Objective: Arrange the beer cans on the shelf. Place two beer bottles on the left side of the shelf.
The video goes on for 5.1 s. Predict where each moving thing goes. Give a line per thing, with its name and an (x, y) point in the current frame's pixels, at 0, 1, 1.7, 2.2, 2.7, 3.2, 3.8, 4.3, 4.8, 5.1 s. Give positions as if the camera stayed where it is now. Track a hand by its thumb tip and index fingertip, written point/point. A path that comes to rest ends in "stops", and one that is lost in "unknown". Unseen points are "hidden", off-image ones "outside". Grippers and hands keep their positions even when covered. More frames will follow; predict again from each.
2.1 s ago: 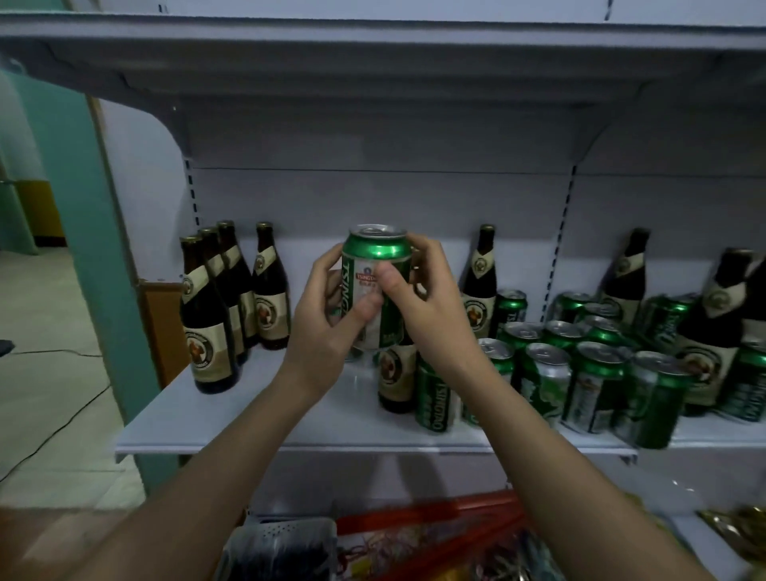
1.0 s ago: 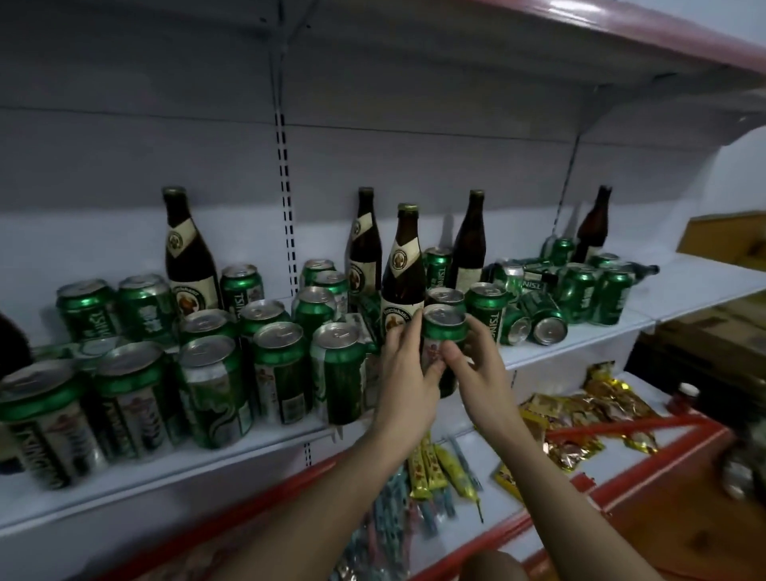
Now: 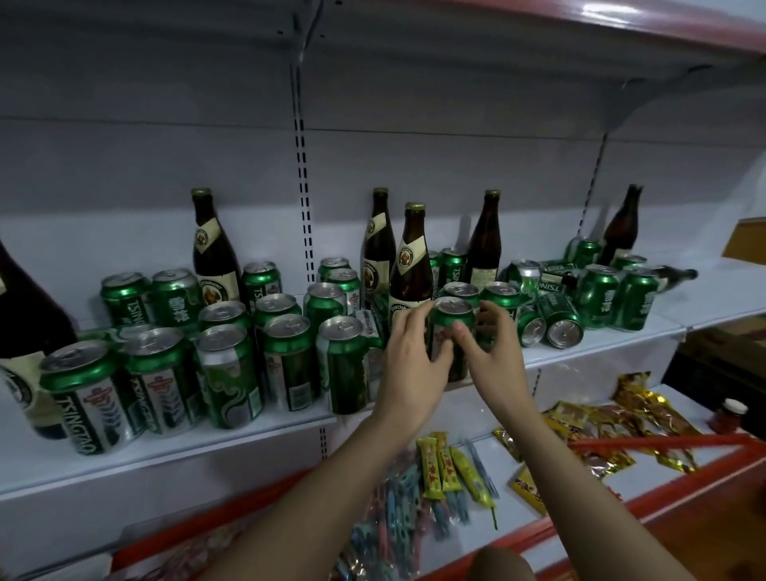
brown beer bottle with cream label: (410, 276) (409, 290) (336, 204) (280, 175) (87, 225) outside outside outside outside outside
left hand: (447, 334)/(434, 296) (425, 258)/(411, 236) (322, 164)/(310, 167) (268, 132)/(240, 98) (33, 169)/outside outside outside outside outside outside
right hand: (455, 322)/(476, 300) (408, 284)/(417, 259) (330, 246)/(362, 218) (262, 234)/(300, 199) (114, 143)/(132, 191) outside outside outside outside outside

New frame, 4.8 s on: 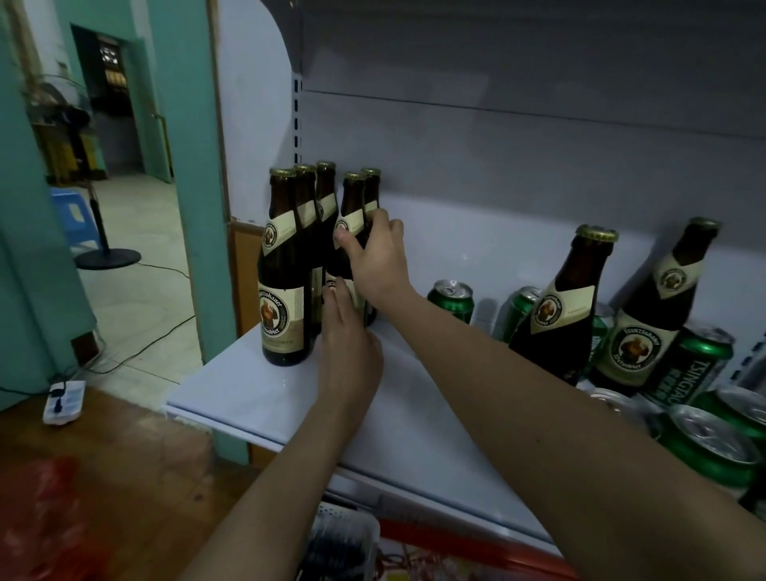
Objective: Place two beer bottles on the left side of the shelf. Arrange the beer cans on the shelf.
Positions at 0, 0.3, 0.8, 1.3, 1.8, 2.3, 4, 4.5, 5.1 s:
left hand: (360, 328)/(333, 277) (371, 333)/(336, 280) (389, 293)/(372, 269) (720, 433)/(671, 402) outside outside outside outside outside
right hand: (337, 227)/(359, 223) (334, 243)/(365, 226) (383, 213)/(384, 225) outside/(740, 364) outside outside outside outside outside

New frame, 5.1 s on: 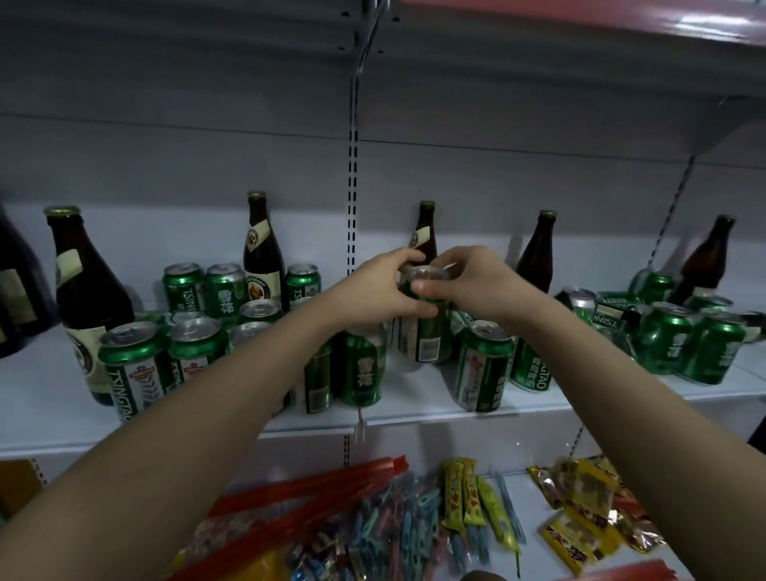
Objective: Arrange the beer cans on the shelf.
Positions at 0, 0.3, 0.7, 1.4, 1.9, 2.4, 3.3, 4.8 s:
green Tsingtao beer can: (424, 316) (407, 335) (399, 344) stops
green Tsingtao beer can: (433, 337) (433, 337) (433, 337) (433, 337) (435, 334) (439, 324) (432, 321) (432, 321)
green Tsingtao beer can: hidden hidden hidden hidden hidden (471, 315) (464, 315) (462, 276)
left hand: (437, 312)/(426, 260) (413, 337)/(411, 303) (402, 341)/(398, 321) (417, 295)/(414, 303) (419, 313)/(420, 317) (441, 295)/(445, 302) (454, 310)/(437, 302) (472, 268)/(459, 281)
right hand: (410, 284)/(423, 272) (396, 316)/(409, 308) (392, 316)/(406, 321) (435, 328)/(431, 306) (434, 344)/(427, 318) (450, 283)/(445, 290) (481, 286)/(480, 295) (466, 282)/(470, 263)

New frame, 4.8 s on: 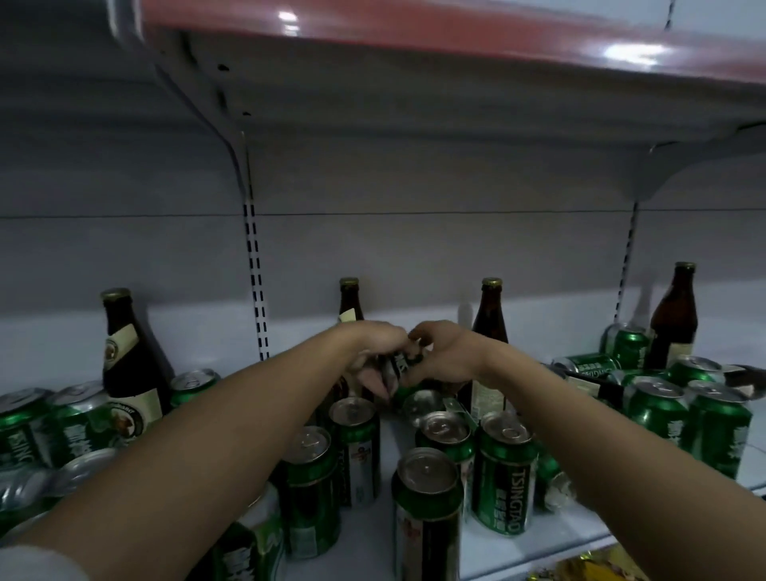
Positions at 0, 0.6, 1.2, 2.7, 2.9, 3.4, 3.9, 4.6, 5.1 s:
green Tsingtao beer can: (396, 371) (377, 286) (547, 532) (375, 495) stops
green Tsingtao beer can: (426, 406) hidden hidden hidden hidden (454, 415) (448, 434) (454, 365) (462, 302)
left hand: (410, 356)/(396, 375) (324, 272)/(351, 327) (542, 573)/(483, 464) (483, 416)/(488, 390) (458, 361)/(460, 361) (442, 398)/(438, 408) (442, 408)/(432, 421) (441, 348)/(440, 363) (463, 339)/(439, 280)
right hand: (400, 383)/(406, 351) (355, 304)/(399, 230) (526, 514)/(560, 430) (554, 413)/(553, 408) (510, 368)/(510, 367) (481, 408)/(444, 396) (475, 426)/(433, 396) (467, 344)/(442, 341) (501, 277)/(474, 266)

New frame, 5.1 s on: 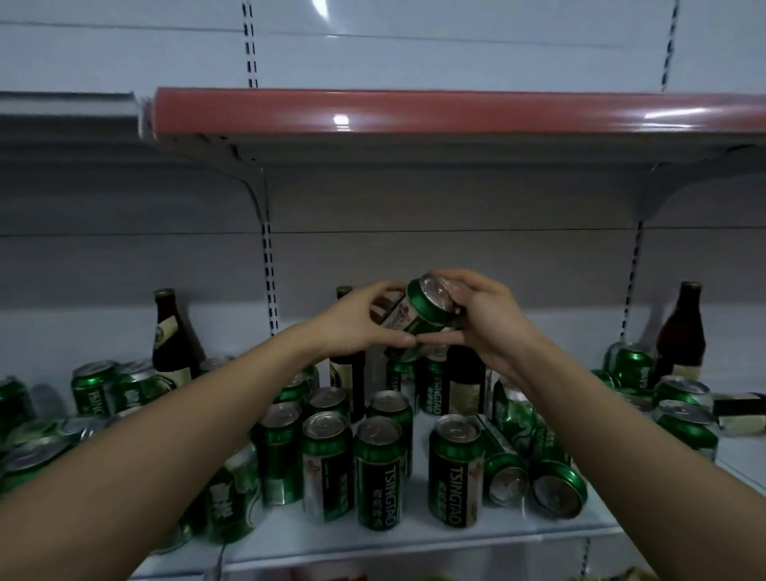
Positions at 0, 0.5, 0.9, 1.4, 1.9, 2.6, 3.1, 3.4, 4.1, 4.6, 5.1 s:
green Tsingtao beer can: (418, 310) (366, 361) (317, 463) (344, 489) (366, 482) (393, 490) stops
green Tsingtao beer can: (557, 482) (557, 482) (557, 482) (557, 482) (557, 482) (560, 485) (562, 488) (566, 488) (576, 449) (569, 444) (569, 444)
left hand: (414, 341)/(406, 291) (374, 385)/(357, 315) (330, 469)/(300, 406) (352, 497)/(330, 464) (368, 491)/(348, 460) (534, 523)/(516, 463) (588, 523)/(540, 454) (593, 516)/(550, 456) (579, 440)/(572, 403) (549, 388)/(531, 371) (490, 407)/(473, 413)
right hand: (451, 290)/(425, 280) (379, 306)/(372, 312) (299, 439)/(326, 392) (323, 469)/(345, 427) (356, 487)/(372, 426) (526, 434)/(516, 417) (610, 497)/(551, 436) (584, 511)/(551, 446) (571, 459)/(576, 404) (587, 450)/(591, 413) (498, 486)/(494, 437)

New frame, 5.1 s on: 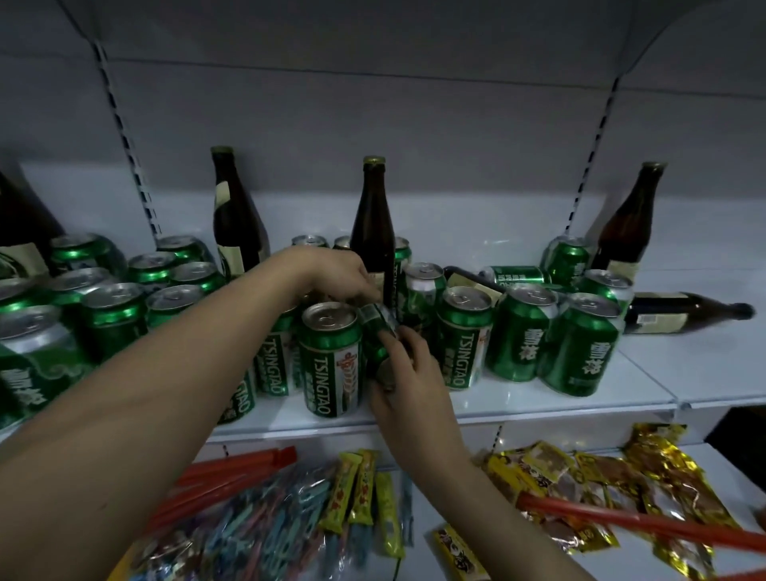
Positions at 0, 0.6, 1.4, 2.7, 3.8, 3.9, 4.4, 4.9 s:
green Tsingtao beer can: (378, 341) (383, 346) (382, 341) (345, 296) stops
green Tsingtao beer can: (513, 277) (513, 277) (513, 277) hidden hidden hidden (467, 287) (477, 220)
left hand: (385, 296)/(371, 304) (376, 311)/(375, 309) (375, 294)/(384, 303) (438, 219)/(452, 209) (456, 300)/(474, 300) (455, 301)/(473, 299) (453, 293)/(472, 286) (479, 210)/(485, 192)
right hand: (375, 376)/(380, 328) (375, 380)/(373, 325) (373, 366)/(388, 311) (460, 224)/(444, 217) (483, 301)/(501, 298) (481, 303)/(497, 297) (480, 297)/(500, 292) (502, 214)/(513, 190)

